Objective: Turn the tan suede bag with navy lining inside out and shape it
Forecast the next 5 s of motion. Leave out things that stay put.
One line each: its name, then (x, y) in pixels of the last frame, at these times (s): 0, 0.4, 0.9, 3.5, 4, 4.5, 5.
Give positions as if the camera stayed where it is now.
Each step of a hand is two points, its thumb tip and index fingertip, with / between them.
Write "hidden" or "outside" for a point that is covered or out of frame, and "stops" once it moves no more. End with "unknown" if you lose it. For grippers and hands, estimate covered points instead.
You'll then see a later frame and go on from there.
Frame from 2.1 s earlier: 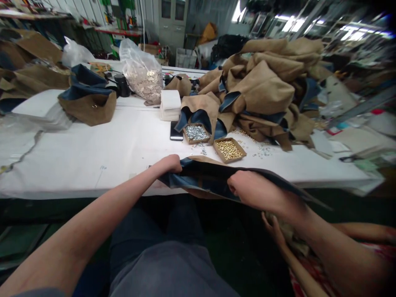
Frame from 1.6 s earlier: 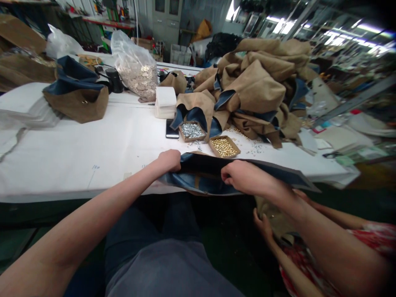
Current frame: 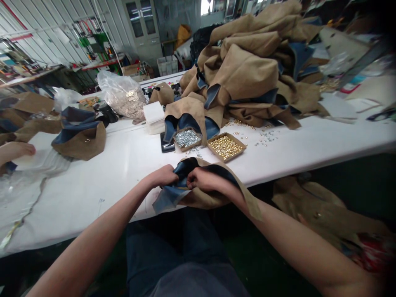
tan suede bag with navy lining: (197, 185) (196, 190) (195, 192) (191, 191) (193, 194) (191, 192) (188, 180)
left hand: (177, 182)/(174, 183) (173, 183)/(172, 186) (178, 184)/(175, 186) (176, 189)/(172, 188) (176, 194)/(174, 192) (171, 184)/(170, 180) (176, 171)/(162, 165)
right hand: (193, 187)/(190, 188) (191, 188)/(188, 187) (190, 187)/(187, 187) (181, 186)/(185, 184) unknown

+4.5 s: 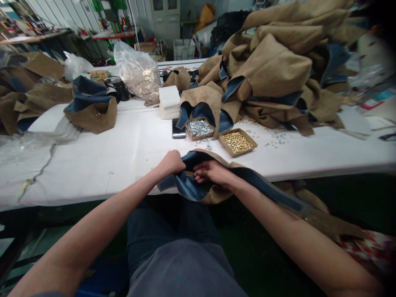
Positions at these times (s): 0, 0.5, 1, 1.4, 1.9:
tan suede bag with navy lining: (200, 177) (199, 166) (202, 165) (205, 165) (202, 169)
left hand: (182, 167)/(181, 164) (189, 155)/(174, 149) (190, 199)/(193, 184) (183, 180)/(186, 180) (181, 179)/(180, 182)
right hand: (194, 173)/(195, 170) (191, 162)/(190, 165) (190, 164)/(193, 167) (192, 166)/(194, 170) (191, 168)/(193, 171)

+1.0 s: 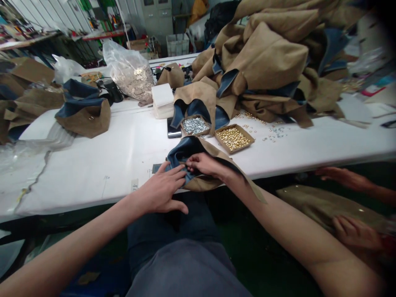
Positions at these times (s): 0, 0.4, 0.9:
left hand: (186, 202)/(188, 185) (178, 182)/(180, 182) (176, 181)/(176, 184)

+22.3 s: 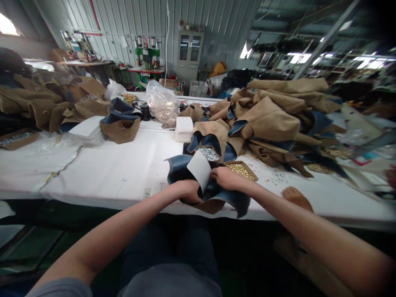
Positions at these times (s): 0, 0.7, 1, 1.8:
white rectangular insert sheet: (199, 169) (202, 166) (204, 168) (198, 184)
left hand: (202, 206)/(199, 191) (206, 158)/(196, 165) (207, 156)/(203, 164) (189, 174)/(189, 169)
right hand: (214, 177)/(212, 181) (212, 176)/(211, 179) (214, 179)/(209, 182) (213, 174)/(207, 170)

